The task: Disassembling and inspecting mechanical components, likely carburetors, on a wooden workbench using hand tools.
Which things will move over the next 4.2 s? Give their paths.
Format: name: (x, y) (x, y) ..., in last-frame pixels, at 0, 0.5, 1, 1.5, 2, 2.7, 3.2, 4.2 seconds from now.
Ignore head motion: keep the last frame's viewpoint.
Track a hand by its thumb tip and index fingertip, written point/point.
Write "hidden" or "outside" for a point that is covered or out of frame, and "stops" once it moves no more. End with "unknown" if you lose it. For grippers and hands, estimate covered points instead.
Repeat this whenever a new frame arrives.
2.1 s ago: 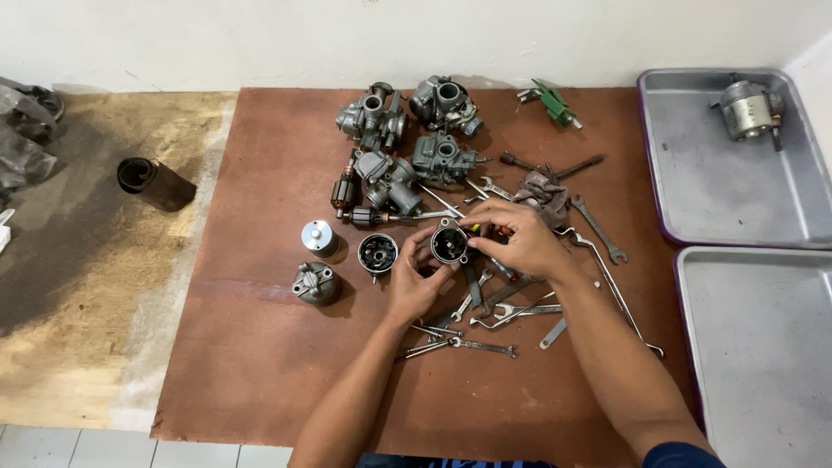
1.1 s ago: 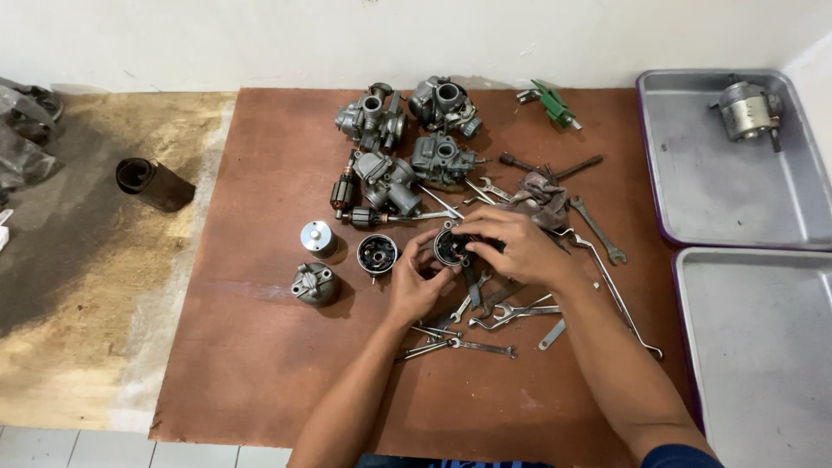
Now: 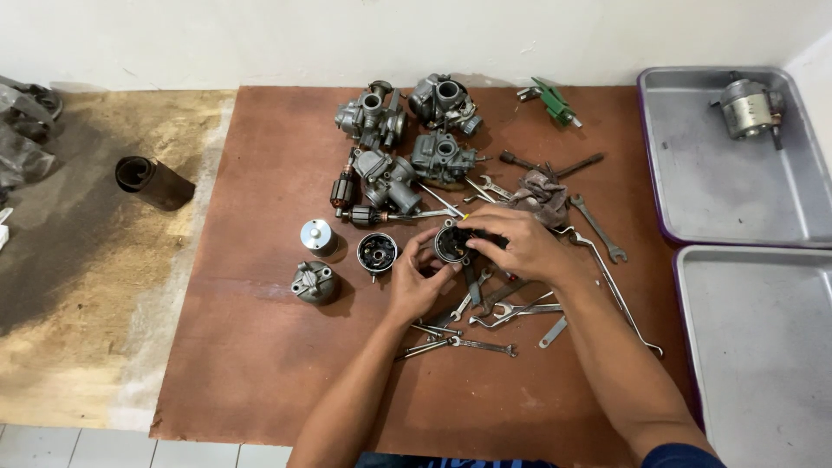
right hand: (468, 242)/(458, 225) (460, 270)/(453, 234) (470, 259)/(462, 226) (488, 246)/(470, 220) (489, 247)/(467, 222) (481, 261)/(459, 236) (471, 264)/(450, 240) (465, 261)/(455, 241)

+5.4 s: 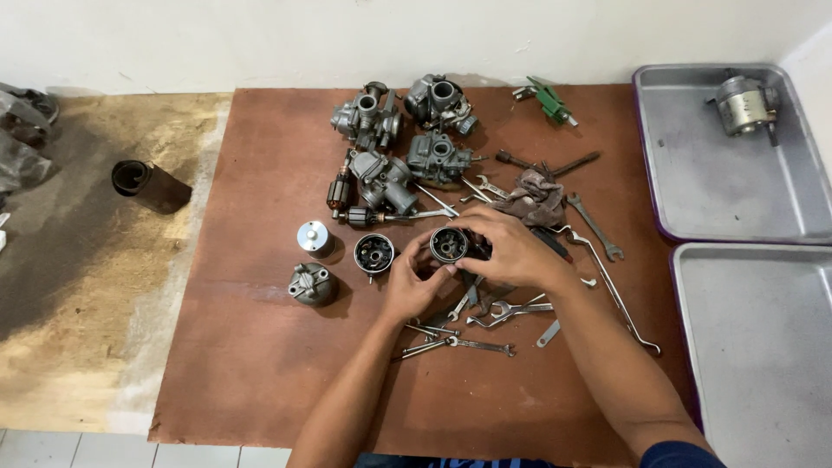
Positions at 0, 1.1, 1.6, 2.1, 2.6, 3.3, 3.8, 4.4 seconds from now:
right hand: (461, 267)/(450, 226) (457, 261)/(451, 243) (455, 250)/(452, 243) (459, 247)/(459, 239) (458, 244)/(455, 231) (454, 244)/(460, 235) (475, 236)/(467, 225) (466, 246)/(459, 229)

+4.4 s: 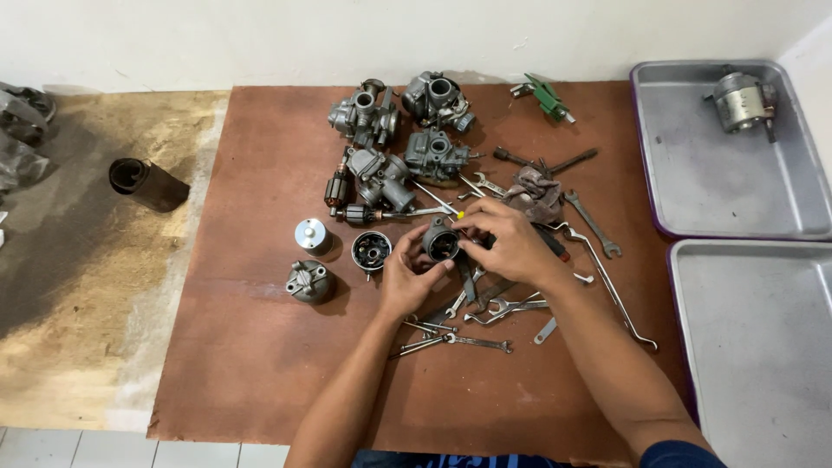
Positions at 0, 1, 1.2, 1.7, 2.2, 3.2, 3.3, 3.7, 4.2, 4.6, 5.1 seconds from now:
left hand: (452, 266)/(427, 224) (452, 259)/(425, 227) (452, 258)/(424, 225) (455, 258)/(427, 226) (457, 256)/(427, 229) (453, 249)/(430, 230) (454, 249)/(430, 231) (447, 246)/(428, 230) (427, 233)/(429, 248) (422, 232)/(435, 244) (415, 229)/(423, 258)
right hand: (463, 245)/(456, 228) (454, 240)/(452, 233) (454, 236)/(453, 231) (453, 239)/(452, 233) (454, 238)/(456, 230) (450, 232)/(451, 230) (449, 231)/(450, 230) (451, 234)/(453, 228) (455, 242)/(453, 237) (449, 247)/(446, 242) (449, 250)/(446, 244)

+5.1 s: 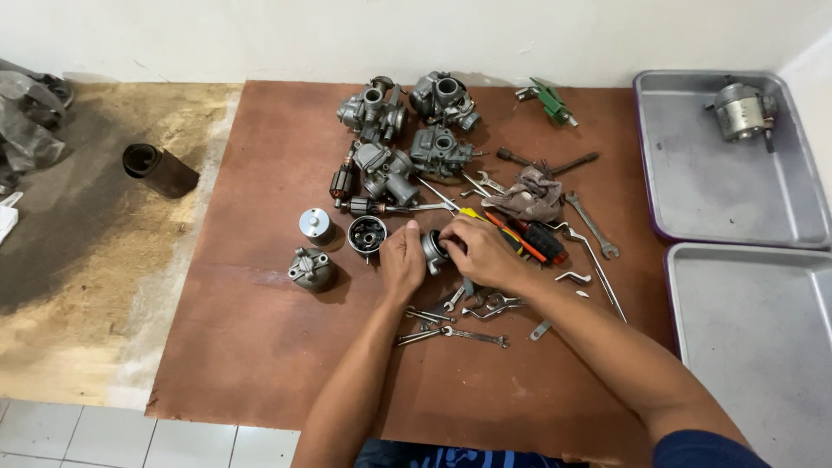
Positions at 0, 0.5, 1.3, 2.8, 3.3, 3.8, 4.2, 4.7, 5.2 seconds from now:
left hand: (413, 223)/(420, 252) (418, 224)/(416, 258) (423, 227)/(422, 257) (426, 229)/(425, 260) (427, 230)/(420, 260) (432, 240)/(441, 237) (450, 275)/(445, 237) (428, 264)/(440, 236) (429, 268)/(437, 231)
right hand: (446, 244)/(443, 239) (450, 255)/(447, 255) (452, 262)/(461, 269) (449, 265)/(450, 255) (451, 267)/(449, 258) (449, 265)/(451, 259) (443, 267)/(450, 258) (442, 269)/(440, 257) (440, 267)/(432, 260)

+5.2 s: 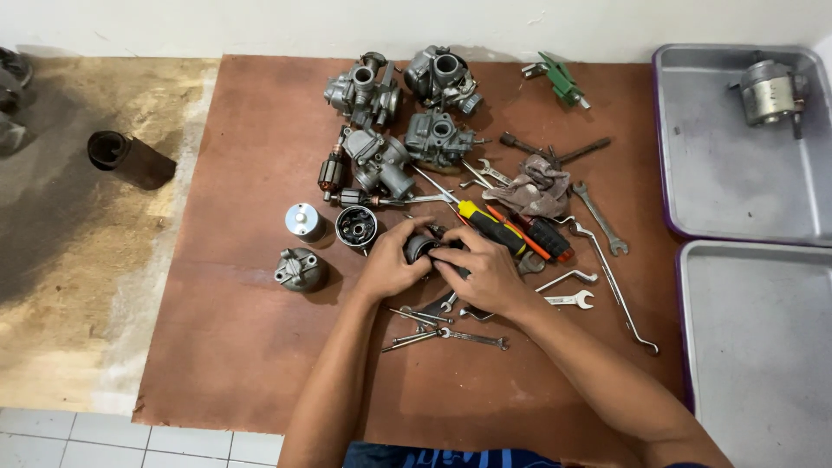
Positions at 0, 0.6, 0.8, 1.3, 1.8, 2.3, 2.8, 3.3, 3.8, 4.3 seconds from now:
left hand: (426, 261)/(435, 222) (424, 261)/(433, 223) (426, 259)/(434, 221) (429, 283)/(437, 215) (433, 285)/(435, 212) (433, 283)/(434, 214) (435, 284)/(436, 215) (436, 282)/(436, 214) (428, 278)/(435, 216) (413, 264)/(432, 216)
right hand: (438, 262)/(430, 254) (436, 261)/(431, 254) (435, 263)/(432, 254) (437, 255)/(435, 249) (438, 259)/(431, 250) (456, 253)/(438, 254) (458, 254)/(437, 251) (448, 260)/(435, 251) (442, 258)/(433, 254) (434, 268)/(430, 256)

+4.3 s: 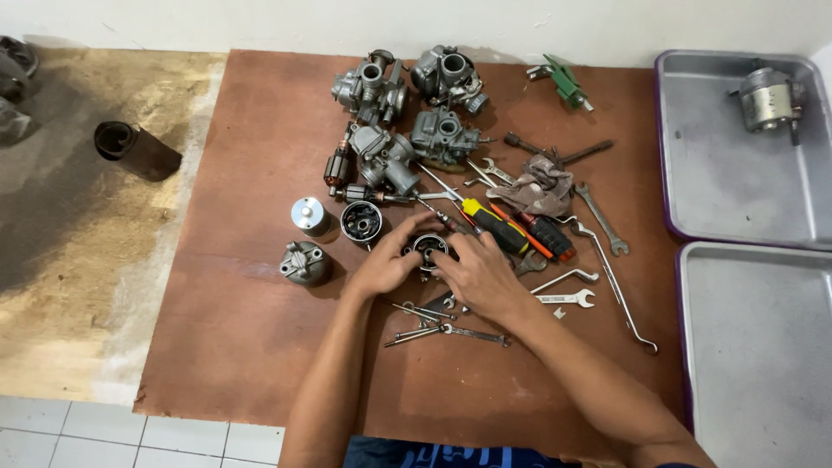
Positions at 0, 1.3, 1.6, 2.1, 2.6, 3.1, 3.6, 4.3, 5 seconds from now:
left hand: (416, 260)/(436, 212) (420, 251)/(441, 220) (414, 257)/(441, 218) (424, 267)/(440, 217) (419, 258)/(442, 221) (433, 264)/(442, 221) (431, 272)/(447, 222) (421, 268)/(443, 223) (423, 275)/(443, 224)
right hand: (436, 264)/(432, 252) (434, 276)/(440, 248) (438, 274)/(438, 246) (439, 272)/(440, 249) (436, 270)/(443, 252) (435, 272)/(441, 251) (445, 274)/(435, 254) (445, 278)/(444, 266) (452, 273)/(441, 254)

